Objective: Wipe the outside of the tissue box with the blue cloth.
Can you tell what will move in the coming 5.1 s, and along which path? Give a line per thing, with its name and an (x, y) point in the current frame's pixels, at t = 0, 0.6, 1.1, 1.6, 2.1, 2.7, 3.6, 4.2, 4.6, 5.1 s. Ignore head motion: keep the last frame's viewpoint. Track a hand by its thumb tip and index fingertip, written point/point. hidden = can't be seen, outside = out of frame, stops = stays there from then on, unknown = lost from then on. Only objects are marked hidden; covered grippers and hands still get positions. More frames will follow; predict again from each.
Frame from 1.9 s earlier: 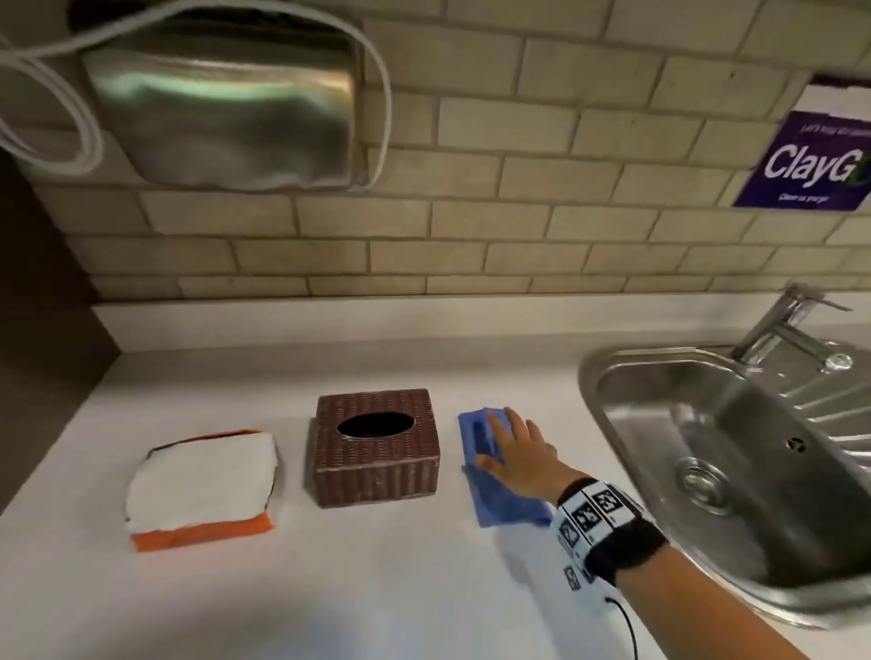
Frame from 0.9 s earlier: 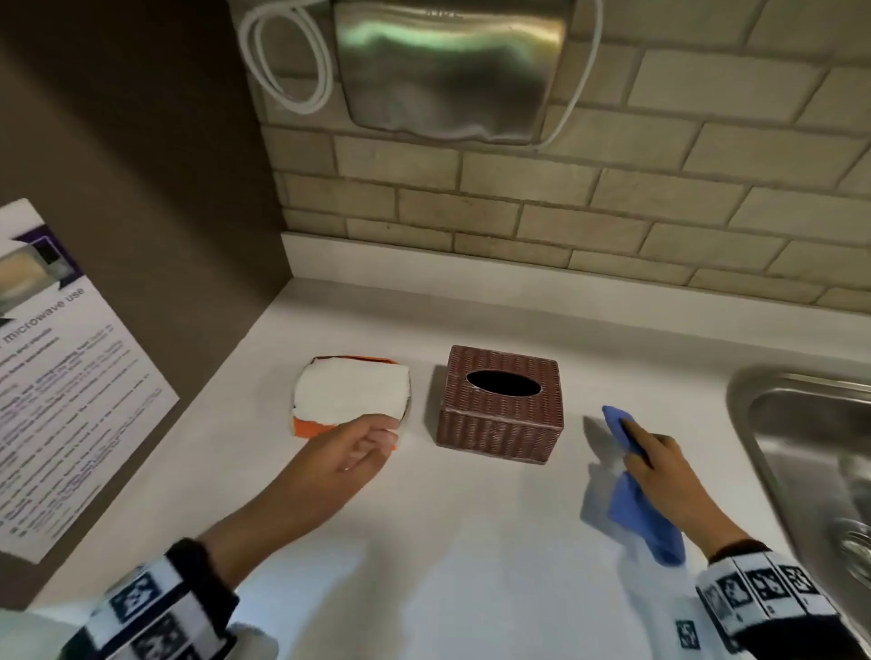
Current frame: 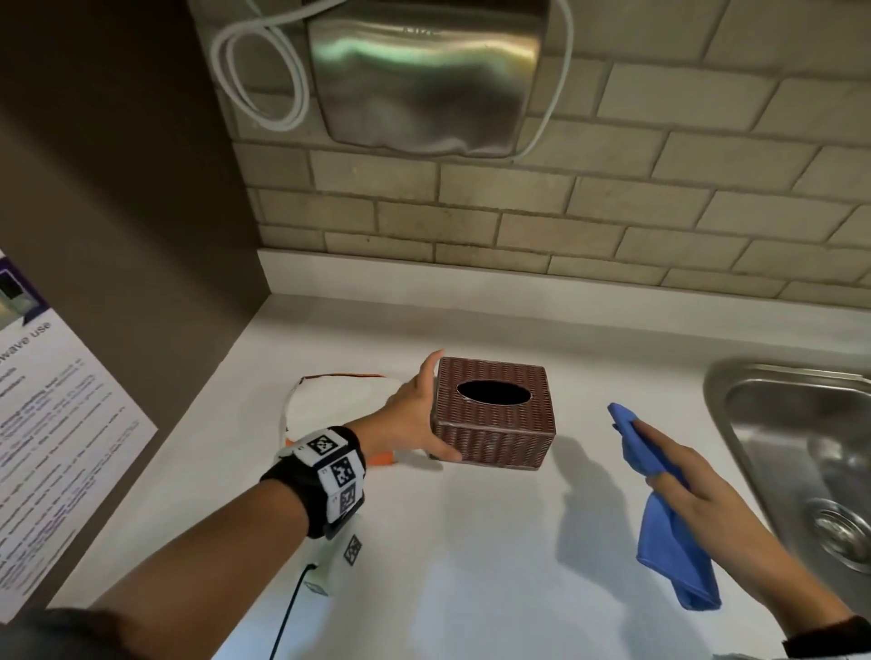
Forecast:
blue cloth: (667, 514) (656, 510) (629, 473) (558, 428) (551, 414) (513, 428) (562, 410) (512, 411) (519, 403) (525, 415)
brown woven tissue box: (493, 412) (501, 417) (490, 413) (488, 422) (500, 428) (506, 434) (503, 437) (514, 430) (503, 421) (506, 423)
left hand: (466, 461)/(441, 350) (470, 456)/(449, 357) (473, 402)/(433, 347) (489, 424)/(444, 357) (501, 469)/(447, 367) (505, 476)/(451, 377) (498, 469)/(449, 367) (518, 481)/(486, 376) (511, 470)/(459, 357) (514, 465)/(460, 364)
right hand: (652, 468)/(631, 421) (642, 465)/(625, 418) (632, 438)/(637, 376) (569, 433)/(564, 355) (569, 433)/(527, 400) (531, 474)/(499, 444) (576, 418)/(534, 393) (525, 418)/(480, 382) (551, 430)/(503, 394) (549, 445)/(511, 417)

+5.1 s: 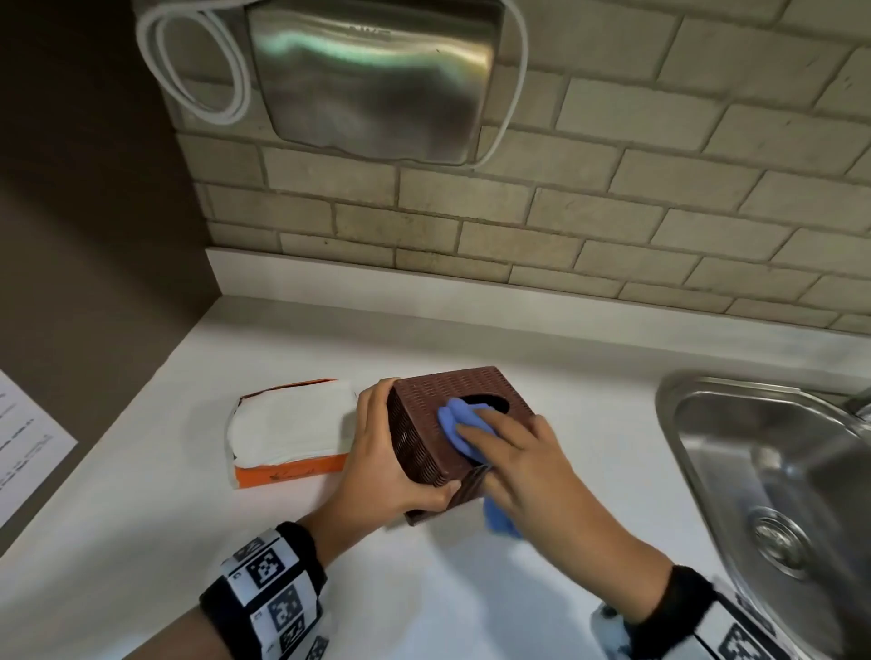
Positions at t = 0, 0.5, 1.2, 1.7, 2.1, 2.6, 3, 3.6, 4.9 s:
blue cloth: (470, 433) (482, 453) (506, 457) (485, 425) (454, 451) (483, 439) (539, 458) (500, 438) (524, 476)
brown woven tissue box: (455, 438) (444, 454) (450, 446) (452, 441) (467, 425) (446, 439) (450, 432) stops
left hand: (456, 485)/(406, 377) (444, 493)/(401, 397) (452, 503)/(404, 389) (454, 487)/(401, 378) (460, 485)/(414, 378) (450, 487)/(398, 376) (451, 494)/(395, 375) (459, 496)/(403, 376) (460, 478)/(405, 366)
right hand: (492, 465)/(457, 434) (497, 482)/(466, 452) (505, 415)/(472, 384) (501, 460)/(465, 432) (473, 480)/(423, 436) (503, 457)/(455, 428) (523, 406)/(500, 372) (483, 453)/(468, 442) (491, 420)/(475, 425)

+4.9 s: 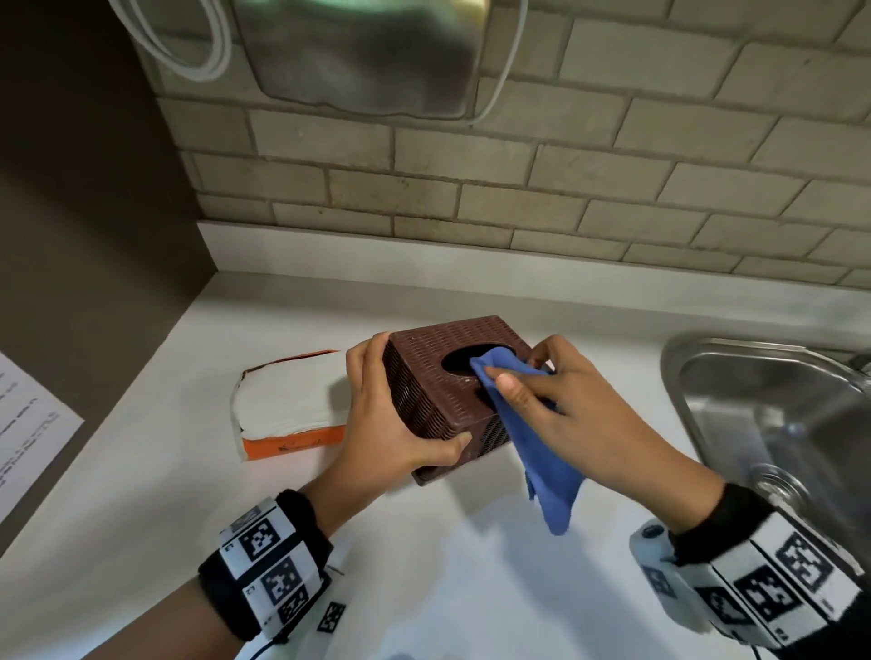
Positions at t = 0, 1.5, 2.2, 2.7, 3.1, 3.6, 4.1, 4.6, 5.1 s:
blue cloth: (533, 435) (494, 395) (532, 399) (566, 439) (559, 423) (481, 393) (496, 383) (498, 356) (458, 401)
brown woven tissue box: (455, 395) (450, 410) (454, 414) (470, 421) (469, 424) (463, 385) (459, 378) (457, 379) (477, 371)
left hand: (468, 441)/(409, 332) (456, 422)/(410, 335) (446, 444)/(396, 338) (442, 452)/(416, 334) (454, 393)/(447, 401) (450, 413)/(448, 359) (446, 369)/(444, 348) (435, 363)/(442, 347) (428, 374)/(442, 359)
right hand: (499, 381)/(482, 388) (490, 406)/(463, 364) (534, 416)/(502, 359) (530, 465)/(509, 405) (521, 449)/(500, 392) (473, 424)/(455, 357) (495, 381)/(490, 324) (489, 352)/(501, 293) (457, 390)/(449, 333)

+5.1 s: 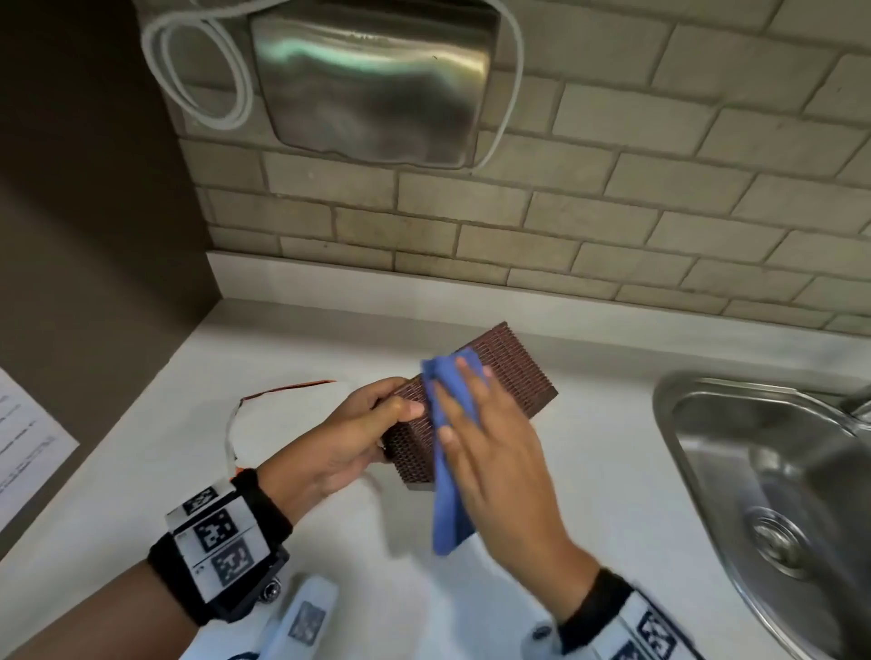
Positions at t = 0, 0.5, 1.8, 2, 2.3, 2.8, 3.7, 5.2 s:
blue cloth: (449, 435) (513, 397) (486, 447) (512, 441) (531, 432) (472, 464) (498, 490) (494, 474)
brown woven tissue box: (470, 406) (457, 420) (454, 416) (457, 418) (461, 437) (452, 432) (441, 449) (438, 445)
left hand: (421, 408)/(436, 392) (423, 420)/(436, 401) (445, 434)/(453, 375) (446, 434)/(458, 373) (447, 444)/(463, 387) (442, 429)/(451, 388) (472, 405)/(435, 430) (462, 368)/(423, 412)
right hand: (449, 425)/(443, 369) (520, 369)/(521, 328) (468, 448)/(467, 375) (510, 384)/(503, 335) (521, 368)/(508, 329) (462, 427)/(445, 366) (491, 442)/(479, 379) (474, 492)/(480, 428)

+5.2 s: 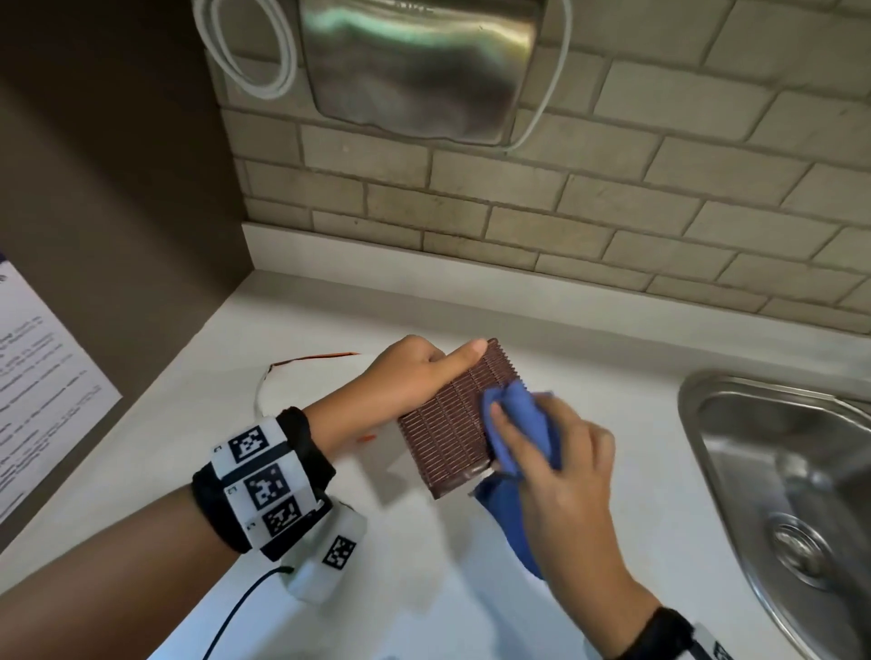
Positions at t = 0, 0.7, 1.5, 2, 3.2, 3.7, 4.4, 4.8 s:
blue cloth: (514, 449) (467, 479) (509, 371) (538, 431) (526, 383) (594, 449) (572, 468) (533, 415)
brown woven tissue box: (460, 418) (481, 413) (466, 414) (461, 423) (483, 414) (494, 433) (496, 438) (486, 414)
left hand: (489, 344)/(447, 385) (493, 345)/(464, 390) (452, 364)/(443, 401) (486, 347)/(432, 387) (480, 437)/(458, 416) (455, 447)/(444, 420) (477, 440)/(500, 389) (513, 446)/(511, 397)
right hand: (493, 466)/(503, 403) (445, 511)/(424, 466) (518, 421)/(485, 357) (504, 469)/(490, 428) (523, 404)/(513, 365) (584, 354)/(546, 341) (572, 408)/(577, 361) (512, 449)/(512, 390)

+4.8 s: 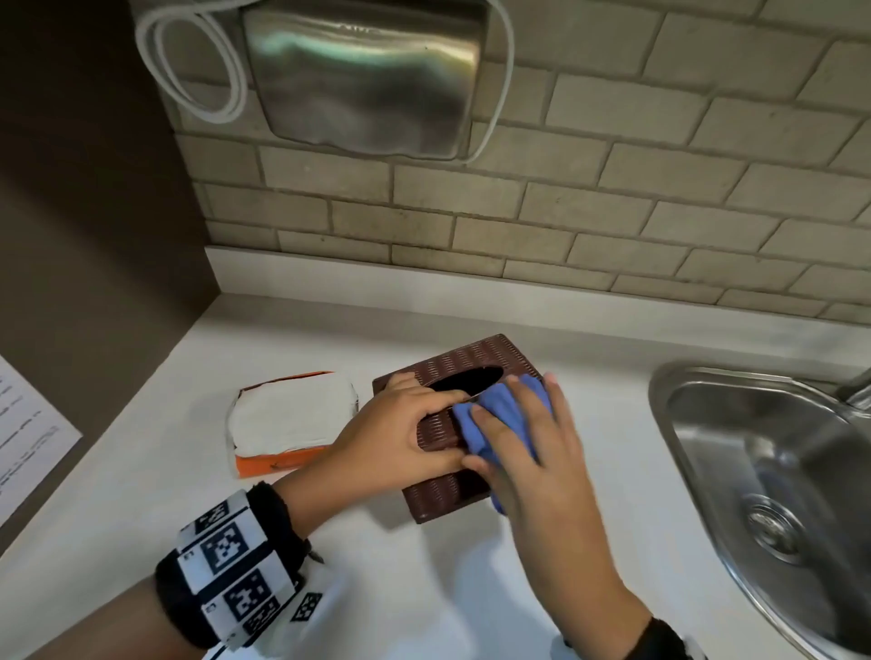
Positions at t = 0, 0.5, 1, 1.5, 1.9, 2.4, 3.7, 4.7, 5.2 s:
blue cloth: (501, 422) (527, 451) (519, 418) (459, 499) (454, 467) (445, 476) (496, 407) (537, 460) (543, 466)
brown woven tissue box: (456, 425) (449, 450) (446, 442) (455, 414) (451, 413) (460, 398) (444, 454) (460, 467) (460, 458)
left hand: (483, 454)/(480, 405) (474, 463)/(468, 416) (453, 411)/(460, 395) (446, 389)/(456, 391) (442, 387)/(452, 395) (444, 385)/(458, 378) (462, 452)/(454, 398) (458, 468)/(470, 419) (449, 462)/(470, 411)
right hand: (483, 457)/(478, 399) (513, 416)/(499, 379) (515, 457)/(510, 390) (465, 518)/(405, 483) (498, 495)/(447, 446) (488, 507)/(425, 467) (484, 434)/(479, 383) (521, 396)/(507, 363) (542, 389)/(501, 372)

